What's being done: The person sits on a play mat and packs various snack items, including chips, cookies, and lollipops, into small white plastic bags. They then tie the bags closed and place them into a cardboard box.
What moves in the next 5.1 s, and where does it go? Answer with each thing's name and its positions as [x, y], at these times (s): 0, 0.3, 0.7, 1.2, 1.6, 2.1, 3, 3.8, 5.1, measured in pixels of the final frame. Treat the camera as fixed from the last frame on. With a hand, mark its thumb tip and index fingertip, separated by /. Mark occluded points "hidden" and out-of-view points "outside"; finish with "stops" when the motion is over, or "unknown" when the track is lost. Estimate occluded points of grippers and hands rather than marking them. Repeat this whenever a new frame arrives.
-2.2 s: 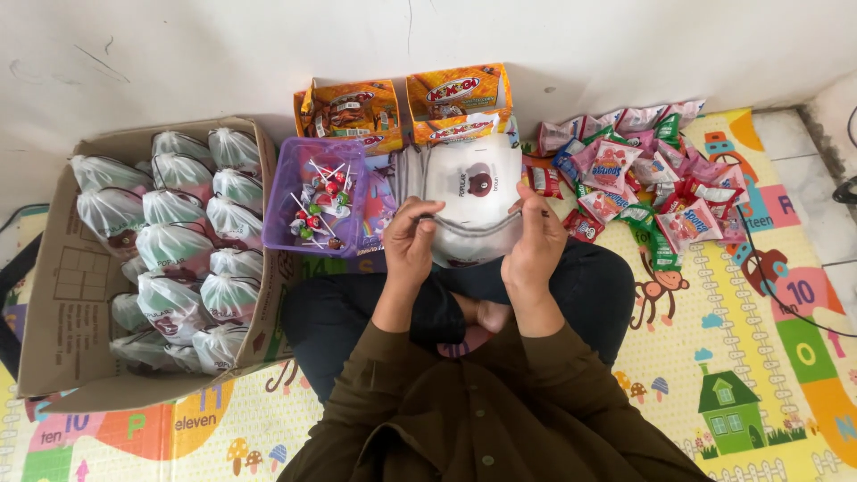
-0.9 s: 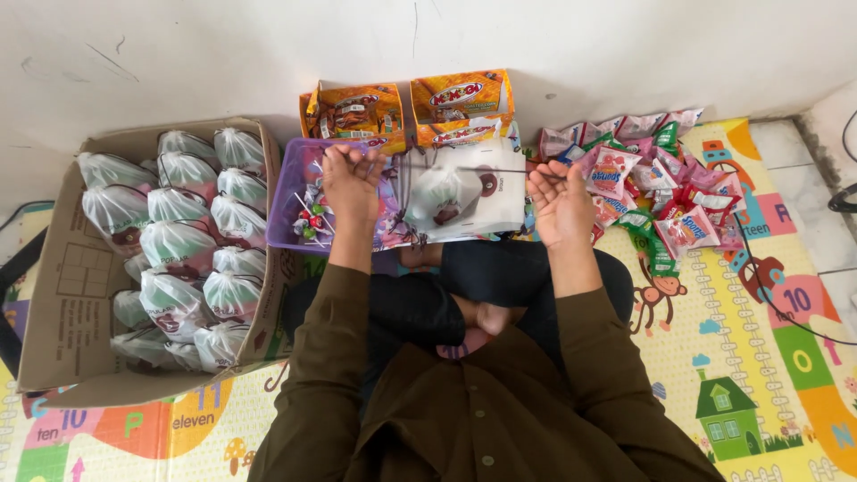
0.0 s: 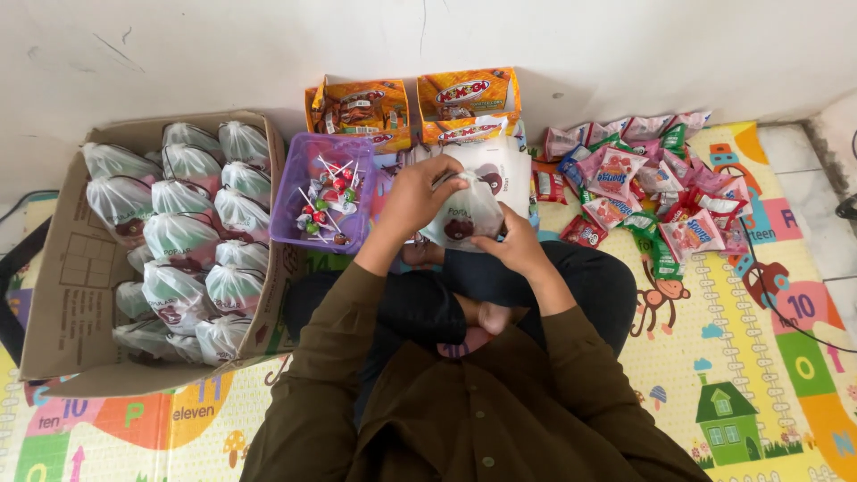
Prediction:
filled white drawstring bag: [465, 214] [472, 197] [406, 198] [98, 171] [92, 225] [129, 241] stops
white drawstring bag with bear print: [495, 171] [495, 171] [495, 171] [495, 171] [495, 171] [495, 171] [482, 179] [467, 199] [472, 179]
left hand: [469, 183]/[467, 173] [461, 227]/[444, 144] [397, 222]/[382, 161] [107, 199]/[64, 175] [91, 247]/[48, 228] [116, 245]/[65, 220] [421, 203]/[433, 181] [461, 245]/[462, 236] [461, 227]/[468, 222]
right hand: [467, 244]/[479, 206] [474, 235]/[489, 201] [445, 242]/[459, 185] [497, 218]/[494, 195] [483, 221]/[480, 203] [485, 227]/[483, 205] [442, 205]/[451, 200] [485, 248]/[480, 244] [481, 254]/[475, 241]

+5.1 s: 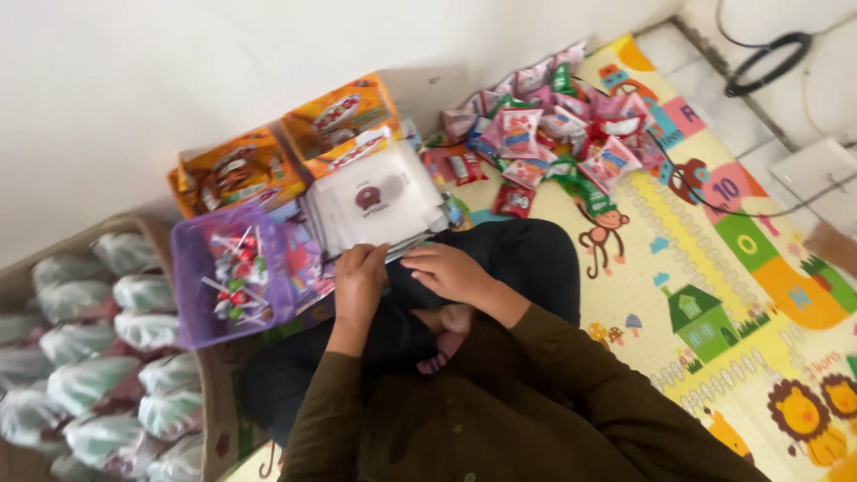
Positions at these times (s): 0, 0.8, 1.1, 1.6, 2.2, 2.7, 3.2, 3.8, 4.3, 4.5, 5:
green snack packet: [564, 171] [564, 171] [560, 173] [543, 167] [403, 250] [397, 280] [405, 280] [417, 273] [440, 276] [436, 278] [434, 272]
left hand: [381, 256]/[386, 248] [402, 220]/[391, 198] [399, 227]/[390, 205] [433, 247]/[435, 233] [376, 269]/[377, 266] [357, 276]/[362, 276] [368, 280]/[368, 279] [382, 291]/[377, 275] [386, 275]/[388, 265] [388, 273]/[389, 258] [385, 276]/[385, 256]
right hand: [412, 273]/[401, 264] [564, 183]/[574, 177] [574, 183]/[578, 176] [572, 184]/[576, 172] [437, 249]/[445, 228] [428, 263]/[430, 257] [443, 263]/[442, 265] [452, 277]/[454, 268] [466, 292]/[466, 281] [462, 293]/[461, 283] [458, 286]/[459, 278]

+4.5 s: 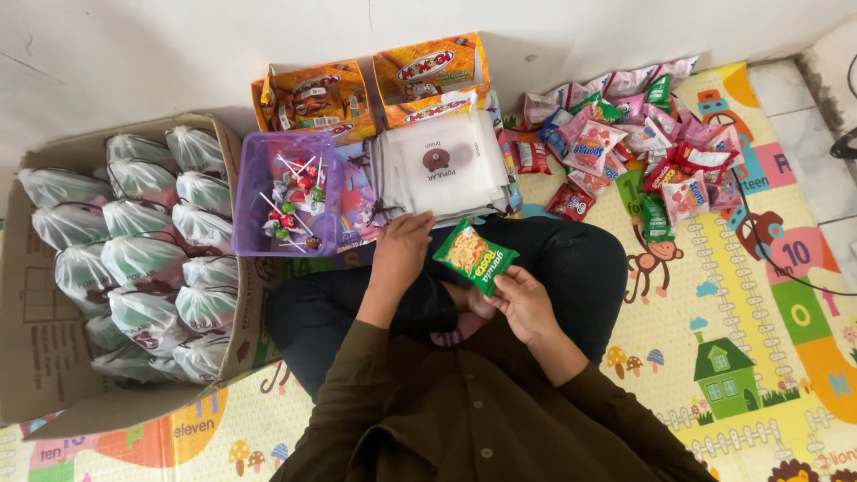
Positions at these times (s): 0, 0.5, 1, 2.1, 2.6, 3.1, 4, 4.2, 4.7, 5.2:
white drawstring bag with bear print: [442, 166] [437, 170] [449, 189] [448, 179] [443, 166] stops
green snack packet: [475, 257] [474, 250] [464, 211] [445, 152] stops
blue cookie packet: [556, 134] [556, 134] [556, 134] [556, 134] [556, 134] [556, 134] [549, 129] [559, 132] [562, 163] [455, 252]
left hand: [429, 239]/[433, 224] [426, 241]/[431, 222] [451, 245]/[458, 237] [448, 244]/[457, 233] [442, 228]/[439, 227] [436, 204]/[440, 195] [474, 187]/[481, 177] [470, 193]/[478, 182] [481, 213]/[488, 202] [437, 238]/[437, 236]
right hand: [495, 279]/[496, 269] [493, 271]/[495, 264] [481, 234]/[495, 231] [454, 215]/[455, 196] [487, 238]/[481, 213] [624, 176]/[627, 166] [541, 163]/[538, 153] [560, 159]/[556, 151] [580, 180]/[591, 165] [477, 244]/[479, 238]

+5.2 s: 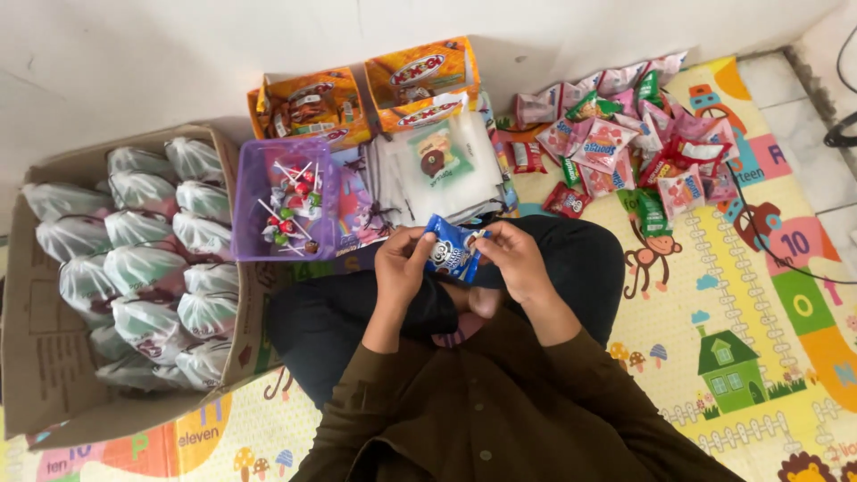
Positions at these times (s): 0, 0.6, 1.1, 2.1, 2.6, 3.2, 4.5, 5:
white drawstring bag with bear print: [441, 169] [441, 169] [441, 169] [442, 171] [454, 208] [451, 211] [434, 218] [446, 203]
green snack packet: [439, 153] [439, 153] [439, 153] [432, 151] [442, 175] [450, 177] [447, 186] [418, 181]
blue cookie packet: [453, 249] [461, 269] [474, 256] [439, 186] [456, 228] [436, 215] [409, 207] [459, 174]
left hand: [434, 235]/[434, 233] [447, 248]/[444, 246] [413, 231]/[412, 219] [423, 231]/[424, 219] [423, 207]/[426, 195] [440, 217]/[429, 203] [423, 218]/[418, 218] [470, 234]/[448, 187]
right hand: [475, 240]/[477, 234] [478, 279]/[485, 278] [491, 270]/[500, 270] [454, 197]/[465, 199] [471, 252]/[472, 246] [459, 260]/[461, 237] [470, 244]/[478, 210] [481, 204]/[454, 199]

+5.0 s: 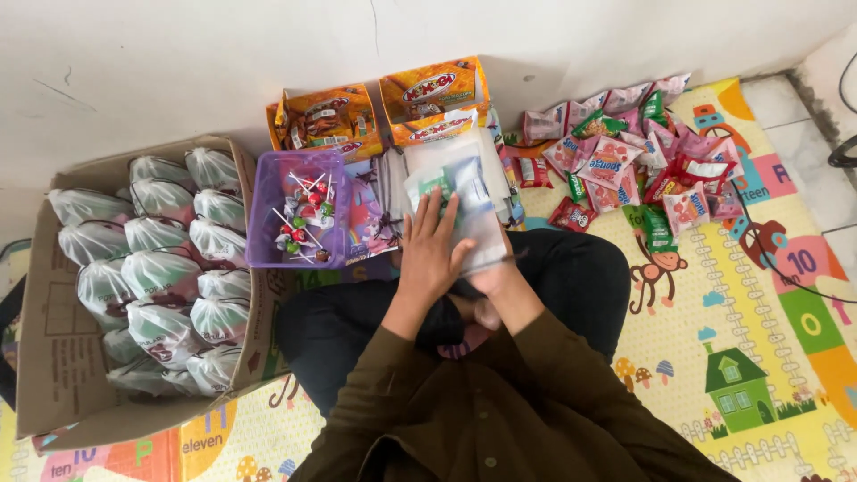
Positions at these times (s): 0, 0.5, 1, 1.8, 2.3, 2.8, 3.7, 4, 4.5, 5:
white drawstring bag with bear print: [455, 212] [432, 185] [429, 194] [431, 196] [431, 196] [431, 196] [431, 196] [431, 196] [439, 190] [441, 185]
green snack packet: [428, 190] [409, 177] [414, 180] [421, 184] stops
blue cookie packet: [467, 185] [442, 161] [442, 174] [455, 174] stops
small brown snack packet: hidden hidden hidden [312, 115] [316, 117] [370, 161] [455, 258] [461, 267] [469, 271] [466, 230]
left hand: [478, 243]/[457, 197] [467, 212]/[436, 173] [463, 218]/[441, 187] [422, 226]/[394, 186] [419, 221]/[393, 182] [363, 211]/[359, 189] [431, 238]/[435, 243] [445, 247]/[448, 252] [433, 258]/[438, 238] [439, 244]/[443, 235]
right hand: [488, 214]/[462, 209] [458, 180]/[445, 174] [472, 187]/[472, 161] [410, 106]/[417, 111] [346, 124]/[347, 128] [405, 162]/[407, 151] [475, 264]/[478, 254] [478, 276]/[482, 272] [487, 279]/[490, 276] [476, 248]/[477, 248]

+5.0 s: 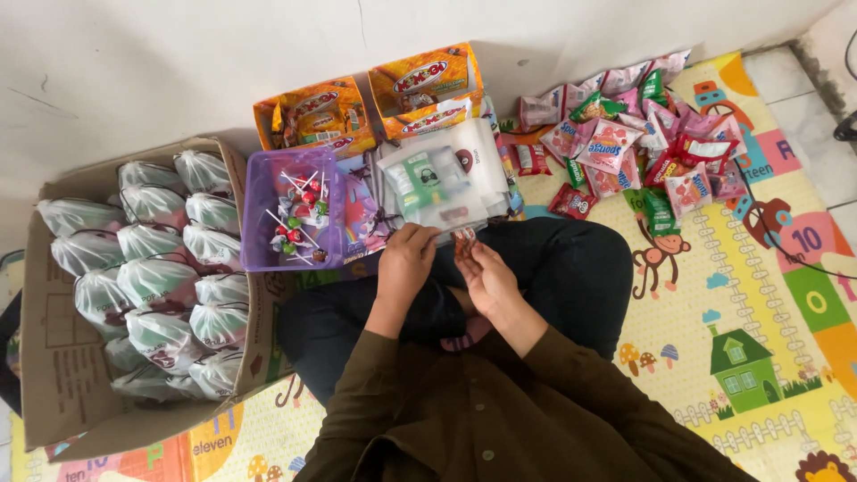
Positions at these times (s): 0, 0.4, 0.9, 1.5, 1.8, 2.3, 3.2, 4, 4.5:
small brown snack packet: [461, 228] [458, 205] [453, 190] [450, 172] [446, 167] [433, 153] [434, 164] stops
purple lollipop: hidden hidden hidden hidden hidden hidden hidden [286, 209] [422, 266]
left hand: [434, 242]/[438, 234] [435, 245]/[439, 239] [438, 245]/[442, 238] [440, 239]/[442, 234] [440, 237]/[442, 233] [431, 231]/[434, 227] [297, 208]/[299, 215] [281, 209]/[282, 201] [407, 263]/[413, 250]
right hand: [472, 244]/[474, 243] [469, 231]/[477, 229] [452, 234]/[454, 219] [447, 240]/[447, 217] [436, 238]/[434, 230] [427, 222]/[431, 226] [454, 253]/[446, 238] [470, 248]/[457, 241] [433, 268]/[434, 245]

